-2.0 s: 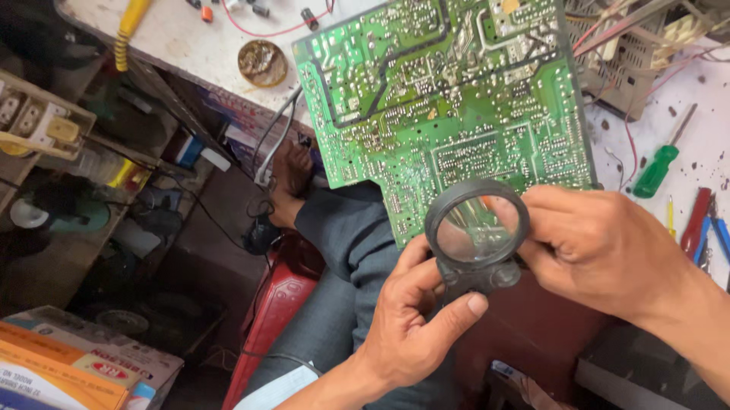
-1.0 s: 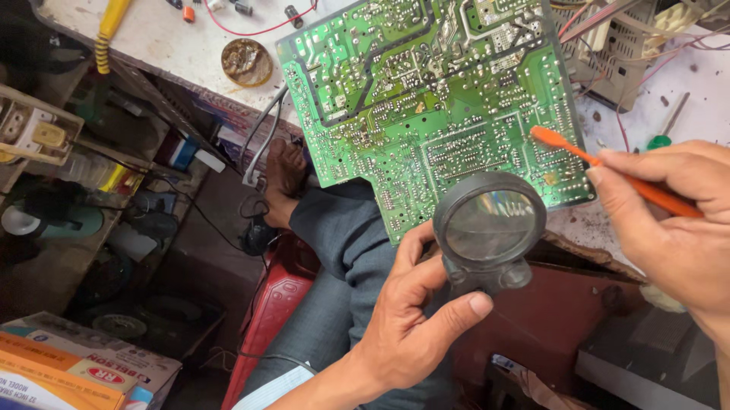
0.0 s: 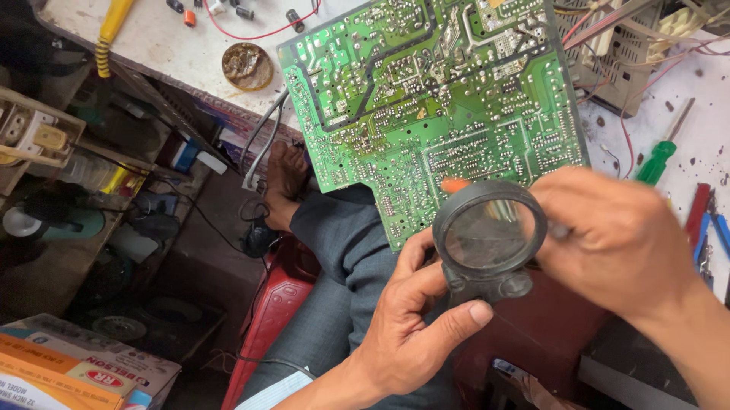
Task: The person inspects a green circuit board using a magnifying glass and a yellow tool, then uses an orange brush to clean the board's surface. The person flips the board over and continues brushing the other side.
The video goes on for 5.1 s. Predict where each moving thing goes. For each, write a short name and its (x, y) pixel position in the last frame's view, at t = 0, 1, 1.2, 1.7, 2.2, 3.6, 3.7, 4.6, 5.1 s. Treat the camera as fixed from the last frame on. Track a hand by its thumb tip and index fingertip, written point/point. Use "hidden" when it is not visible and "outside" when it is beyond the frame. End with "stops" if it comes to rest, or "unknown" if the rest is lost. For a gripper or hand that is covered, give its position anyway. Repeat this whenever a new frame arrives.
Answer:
left hand: (485, 318)/(498, 279) (490, 321)/(496, 279) (491, 322)/(500, 283) (498, 327)/(504, 288) (504, 333)/(512, 288) (503, 318)/(514, 279) (503, 306)/(515, 268) (502, 267)/(510, 236) (346, 211)/(351, 213)
right hand: (516, 212)/(525, 194) (570, 170)/(579, 159) (570, 173)/(578, 159) (569, 184)/(578, 165) (572, 188)/(581, 169) (598, 186)/(613, 175) (624, 172)/(637, 163) (620, 224)/(602, 227) (534, 232)/(539, 229)

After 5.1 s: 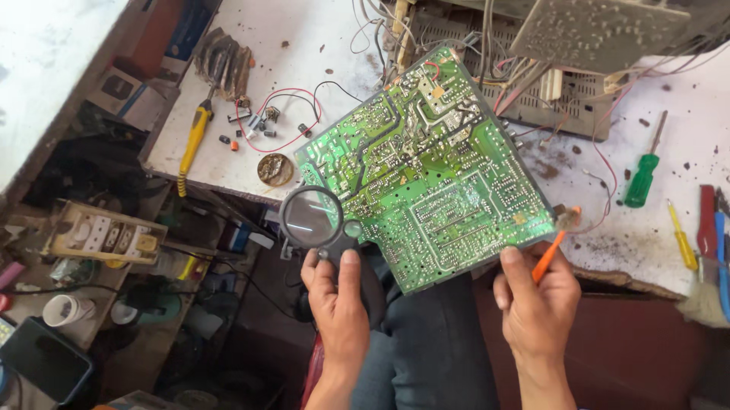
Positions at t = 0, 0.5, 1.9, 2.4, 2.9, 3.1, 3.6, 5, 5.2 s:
left hand: (349, 260)/(354, 261) (401, 306)/(407, 301) (450, 261)/(446, 248) (445, 257)/(443, 249) (443, 255)/(438, 249) (440, 255)/(440, 245) (437, 258)/(438, 248) (432, 271)/(433, 260) (430, 271)/(433, 259)
right hand: (511, 252)/(517, 248) (557, 230)/(571, 228) (603, 265)/(586, 263) (593, 263)/(597, 264) (591, 272)/(590, 274) (589, 272)/(589, 275) (587, 271)/(587, 274) (581, 269)/(582, 273) (581, 271)/(581, 274)

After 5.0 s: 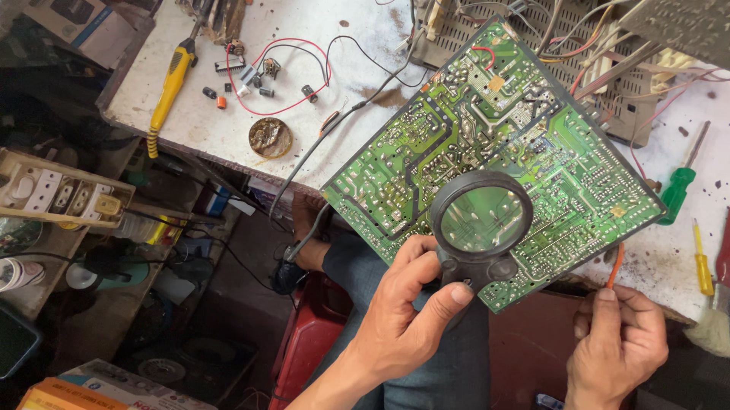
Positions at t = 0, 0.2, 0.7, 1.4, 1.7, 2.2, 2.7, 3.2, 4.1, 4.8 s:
left hand: (467, 293)/(466, 277) (466, 292)/(466, 275) (468, 295)/(467, 277) (463, 295)/(464, 276) (463, 296)/(460, 281) (464, 300)/(460, 285) (458, 297)/(453, 282) (454, 302)/(449, 285) (452, 301)/(449, 284) (457, 302)/(458, 281)
right hand: (607, 291)/(606, 295) (606, 293)/(604, 295) (605, 293)/(605, 295) (604, 292)/(604, 295) (604, 291)/(604, 295) (605, 290)/(605, 293) (621, 292)/(628, 293) (492, 229)/(495, 212) (499, 234)/(495, 212) (577, 238)/(585, 238)

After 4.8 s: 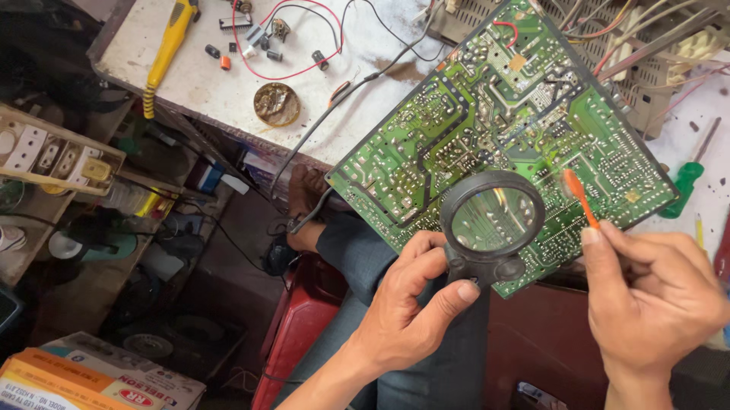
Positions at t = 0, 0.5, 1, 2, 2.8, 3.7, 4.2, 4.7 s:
right hand: (594, 232)/(603, 232) (557, 243)/(572, 235) (531, 217)/(548, 207) (524, 227)/(537, 226) (526, 240)/(538, 233) (512, 237)/(524, 233) (526, 245)/(527, 238) (527, 225)/(540, 215)

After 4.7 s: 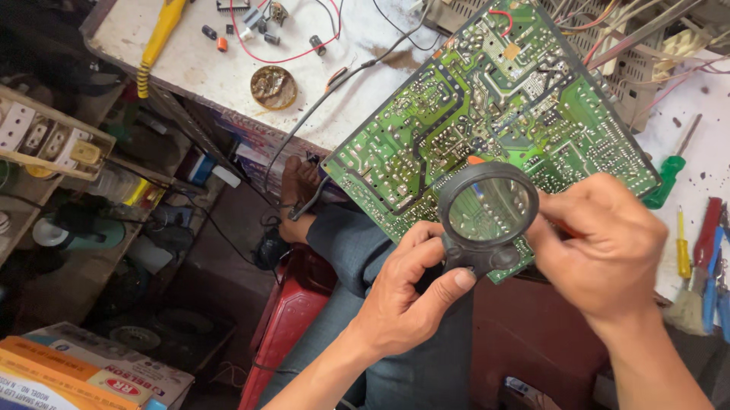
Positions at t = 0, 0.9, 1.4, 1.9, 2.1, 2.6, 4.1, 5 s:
left hand: (471, 278)/(469, 262) (467, 288)/(466, 268) (464, 289)/(460, 270) (460, 290)/(464, 269) (459, 289)/(462, 267) (457, 288)/(459, 268) (451, 280)/(460, 259) (447, 278)/(460, 256)
right hand: (526, 209)/(540, 199) (547, 216)/(559, 205) (524, 225)/(539, 213) (493, 224)/(500, 220) (522, 238)/(526, 226) (518, 239)/(524, 228) (506, 223)/(516, 214) (510, 229)/(516, 216)

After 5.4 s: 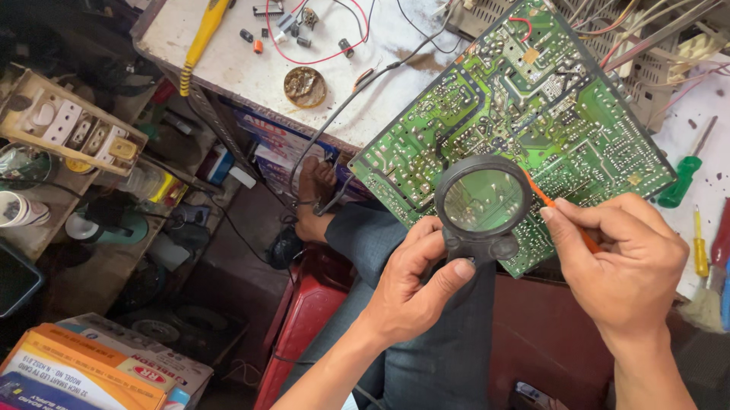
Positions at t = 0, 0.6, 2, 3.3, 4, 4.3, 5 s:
left hand: (468, 269)/(478, 249) (472, 266)/(479, 246) (474, 268)/(482, 249) (479, 270)/(486, 248) (466, 259)/(478, 236) (474, 259)/(483, 234) (529, 247)/(533, 229)
right hand: (551, 211)/(565, 199) (554, 220)/(572, 212) (506, 193)/(516, 190) (567, 207)/(585, 201) (561, 220)/(577, 215) (573, 231)/(592, 224) (609, 294)/(618, 292)

